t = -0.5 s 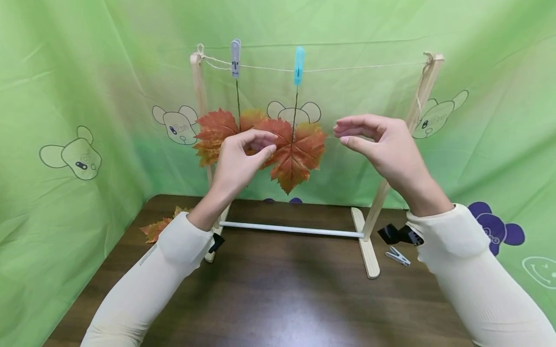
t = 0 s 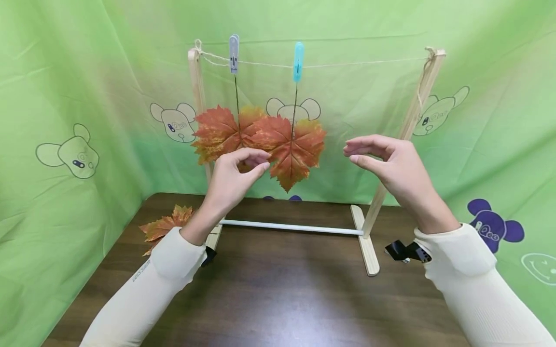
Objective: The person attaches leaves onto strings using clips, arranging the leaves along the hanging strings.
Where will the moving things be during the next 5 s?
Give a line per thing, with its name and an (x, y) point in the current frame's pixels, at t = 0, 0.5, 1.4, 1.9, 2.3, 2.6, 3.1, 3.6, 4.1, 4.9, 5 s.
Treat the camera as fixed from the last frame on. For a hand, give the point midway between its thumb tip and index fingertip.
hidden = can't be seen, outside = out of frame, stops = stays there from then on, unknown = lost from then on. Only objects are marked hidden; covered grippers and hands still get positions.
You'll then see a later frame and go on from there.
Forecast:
left hand: (284, 160) (278, 177) (247, 205) (236, 215) (228, 222) (224, 228) (223, 230) stops
right hand: (361, 151) (365, 174) (374, 200) (383, 211) (386, 222) (390, 227) (394, 231) (395, 234) (397, 237) (400, 244) (400, 245)

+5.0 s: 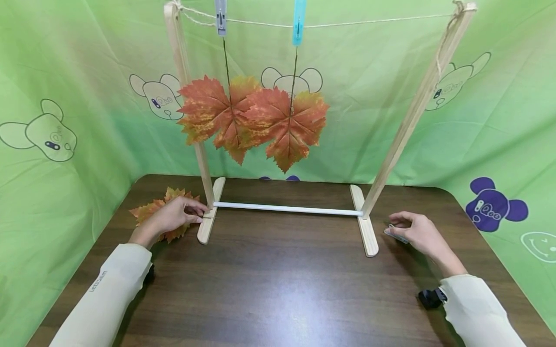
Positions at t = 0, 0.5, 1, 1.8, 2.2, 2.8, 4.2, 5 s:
orange maple leaf: (161, 211) (161, 211) (161, 211) (160, 214) (161, 220) (164, 235) (190, 234) (212, 230)
pale grey clothespin: (397, 234) (396, 231) (395, 230) (395, 230) (393, 229) (392, 229) (387, 222) (383, 215)
left hand: (220, 216) (220, 217) (220, 219) (219, 220) (220, 220) (222, 222) (246, 214) (267, 208)
right hand: (401, 225) (400, 226) (400, 228) (400, 230) (400, 229) (400, 224) (397, 215) (394, 208)

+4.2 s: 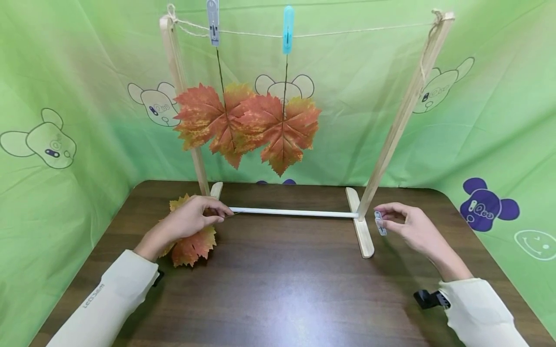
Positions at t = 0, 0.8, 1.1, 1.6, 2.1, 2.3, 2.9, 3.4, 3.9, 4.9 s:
orange maple leaf: (187, 238) (209, 233) (217, 230) (228, 227) (244, 227) (251, 227) (265, 218) (285, 208) (302, 199) (332, 177)
pale grey clothespin: (381, 223) (376, 215) (374, 209) (370, 203) (371, 192) (376, 184) (378, 167) (378, 156) (378, 145) (376, 114)
left hand: (242, 217) (263, 211) (270, 208) (283, 202) (299, 198) (304, 194) (320, 181) (335, 164) (343, 152) (370, 118)
right hand: (391, 216) (387, 209) (386, 204) (382, 195) (384, 184) (389, 177) (392, 161) (393, 149) (394, 136) (392, 104)

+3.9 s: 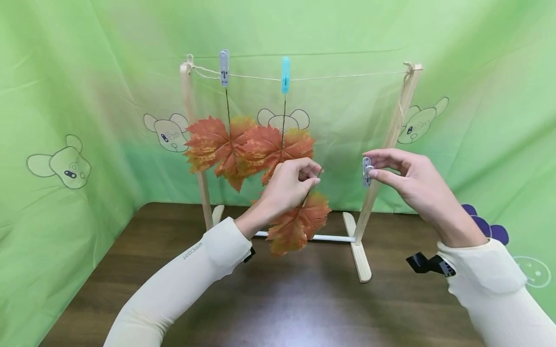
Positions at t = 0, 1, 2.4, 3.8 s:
orange maple leaf: (298, 221) (326, 200) (341, 173) (342, 163)
pale grey clothespin: (367, 172) (363, 144) (360, 104) (368, 64)
left hand: (336, 177) (358, 148) (370, 118) (370, 112)
right hand: (381, 164) (376, 136) (376, 93) (385, 51)

